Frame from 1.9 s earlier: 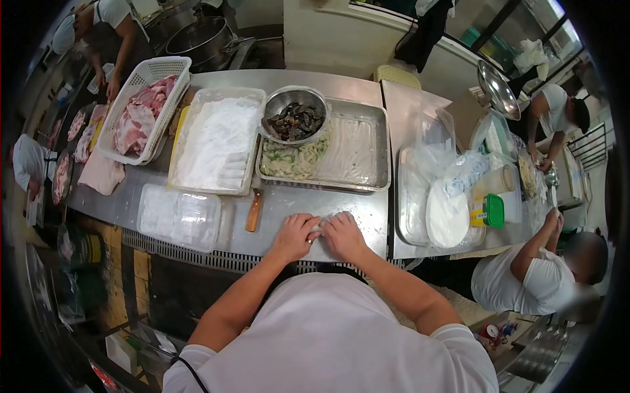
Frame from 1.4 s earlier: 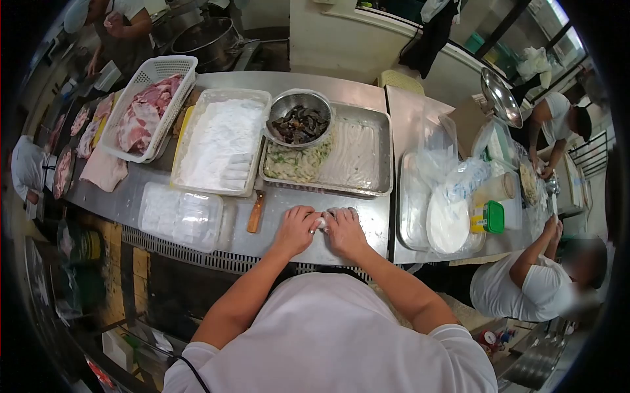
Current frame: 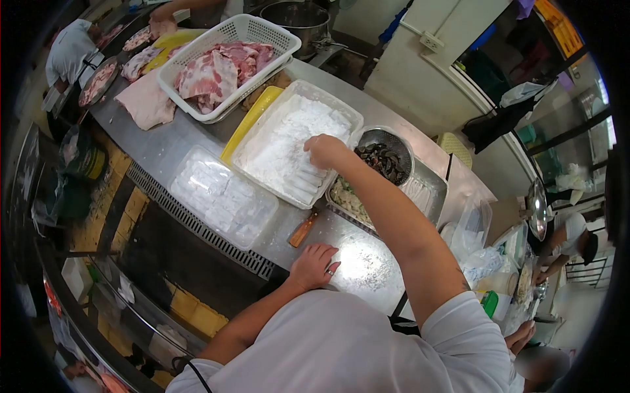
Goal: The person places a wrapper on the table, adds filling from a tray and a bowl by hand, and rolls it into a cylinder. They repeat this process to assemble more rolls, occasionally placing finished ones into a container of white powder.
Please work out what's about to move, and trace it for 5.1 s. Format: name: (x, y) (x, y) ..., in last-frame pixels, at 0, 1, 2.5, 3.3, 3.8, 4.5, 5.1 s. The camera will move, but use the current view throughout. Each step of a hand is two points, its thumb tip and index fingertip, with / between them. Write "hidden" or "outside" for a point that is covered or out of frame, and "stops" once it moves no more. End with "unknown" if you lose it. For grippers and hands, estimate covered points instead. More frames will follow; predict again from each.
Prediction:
left hand: (336, 264)/(335, 251) (345, 273)/(351, 259) (338, 279)/(341, 272) (350, 275)/(354, 267) (346, 274)/(348, 263) stops
right hand: (314, 156)/(311, 153) (420, 298)/(427, 293) (365, 293)/(368, 288) (384, 296)/(395, 284) (410, 193)/(411, 177) (387, 211)/(385, 205) (384, 211)/(382, 212)

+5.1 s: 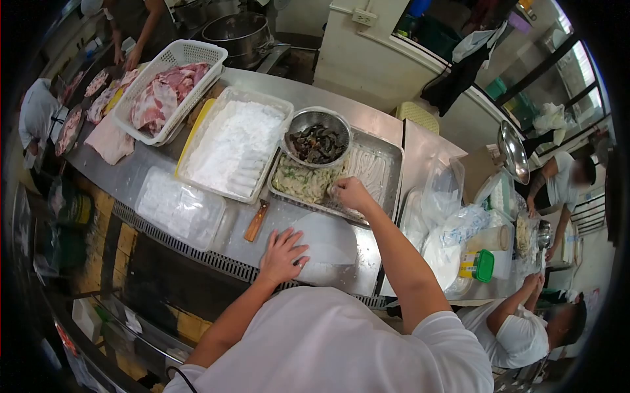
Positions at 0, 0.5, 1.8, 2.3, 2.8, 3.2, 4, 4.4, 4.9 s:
portion of pale green filling: (335, 191) (327, 230) (313, 251) stops
left hand: (306, 259)/(306, 249) (302, 258)/(301, 251) stops
right hand: (335, 189)/(334, 191) (330, 230)/(325, 232) (319, 259)/(317, 258) (330, 263)/(328, 250) (329, 260)/(330, 249) (349, 189)/(349, 183) (339, 242)/(334, 242) (341, 255)/(336, 252) (348, 203)/(349, 198)

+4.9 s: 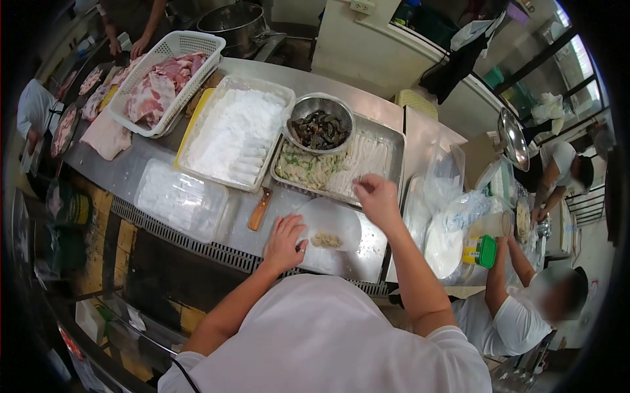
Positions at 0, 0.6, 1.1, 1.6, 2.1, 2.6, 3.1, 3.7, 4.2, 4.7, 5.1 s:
round translucent wrapper: (328, 226) (328, 226) (328, 226) (328, 226) (327, 225) (326, 227) (328, 229) (327, 234) (325, 239) (318, 245) (317, 250)
dark century egg piece: hidden hidden (334, 171) (329, 241) (330, 242) (330, 244) (329, 245) hidden hidden hidden hidden
left hand: (304, 242)/(304, 228) (303, 243)/(304, 229) (304, 243)/(304, 229) (304, 243)/(306, 231) (303, 236)/(299, 221) (302, 234)/(297, 227) (308, 250)/(302, 251) (319, 260)/(322, 241) (312, 269)/(322, 239) (303, 273)/(318, 250) (309, 270)/(314, 259)
right hand: (354, 188)/(355, 184) (319, 134)/(322, 128) (330, 176)/(333, 177) (334, 244)/(335, 241) (343, 238)/(346, 230) (347, 243)/(349, 244) (342, 252)/(344, 254) (328, 252)/(329, 247) (333, 264)/(335, 246) (321, 276)/(323, 252) (321, 272)/(322, 261)

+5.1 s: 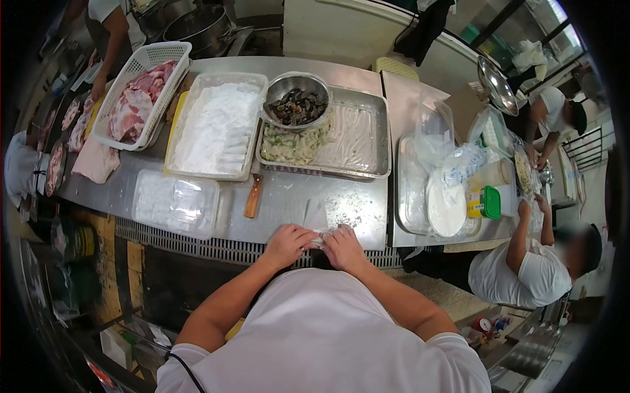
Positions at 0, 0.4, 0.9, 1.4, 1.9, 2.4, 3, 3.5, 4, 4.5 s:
round translucent wrapper: (316, 226) (316, 222) (312, 224) (316, 220) (316, 220) (318, 224) (319, 224) (311, 215) (306, 208) (241, 112)
left hand: (312, 248)/(315, 236) (313, 227)/(312, 223) (308, 231)/(310, 222) (312, 229)/(316, 214) (313, 228)/(315, 215) (313, 232)/(316, 219) (313, 231)/(316, 219) (309, 223)/(312, 212) (297, 216)/(290, 200) (293, 218)/(284, 202)
right hand: (325, 247)/(324, 236) (324, 236)/(323, 230) (322, 233)/(321, 225) (322, 227)/(320, 211) (326, 185)/(325, 170) (337, 208)/(317, 187) (340, 229)/(328, 211) (322, 219)/(318, 208) (314, 218)/(307, 198) (244, 118)/(242, 107)

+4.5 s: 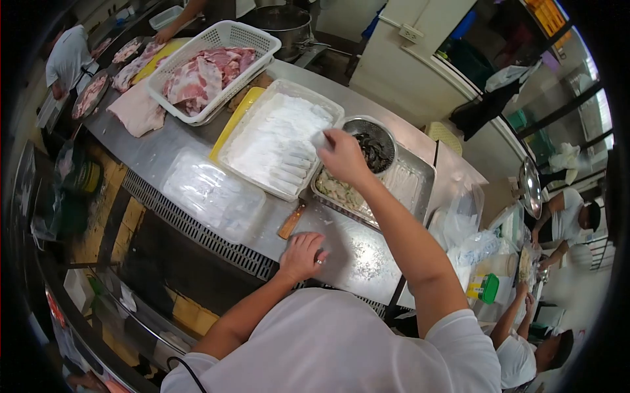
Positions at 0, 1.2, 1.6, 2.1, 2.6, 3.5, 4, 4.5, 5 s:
round translucent wrapper: hidden hidden hidden (458, 281) (459, 281) (373, 267) (349, 246) (347, 243) (350, 239)
left hand: (325, 253)/(322, 236) (326, 255)/(326, 237) (367, 280)/(377, 268) (355, 275)/(364, 265) (356, 277)/(363, 264) (353, 276)/(373, 266) (322, 266)/(324, 262) (339, 289)/(348, 267) (337, 282)/(343, 257)
right hand: (323, 149)/(323, 136) (355, 259)/(357, 255) (416, 285)/(421, 280) (448, 296)/(448, 295) (438, 287)/(441, 285) (361, 287)/(366, 282) (354, 277)/(357, 275) (357, 266)/(362, 266) (342, 279)/(349, 261)

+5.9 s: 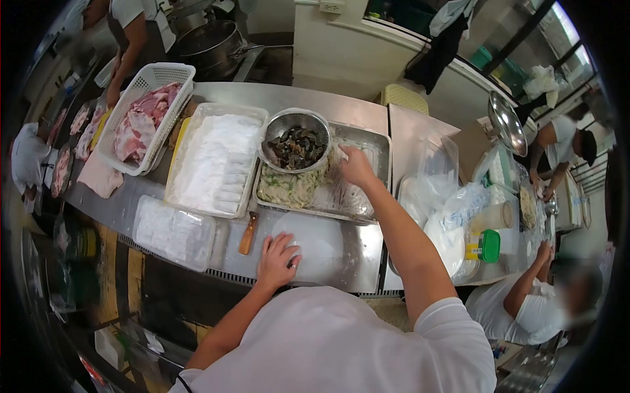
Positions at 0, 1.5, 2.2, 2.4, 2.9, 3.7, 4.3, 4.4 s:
portion of pale green filling: hidden (321, 192) (321, 197) (321, 198) (307, 217) (301, 251) stops
right hand: (342, 159)/(341, 147) (322, 199)/(321, 197) (335, 167)/(329, 159) (323, 199)/(320, 195) (308, 220)/(306, 220) (309, 253)/(306, 248) (313, 252)/(310, 250) (307, 254)/(305, 249)

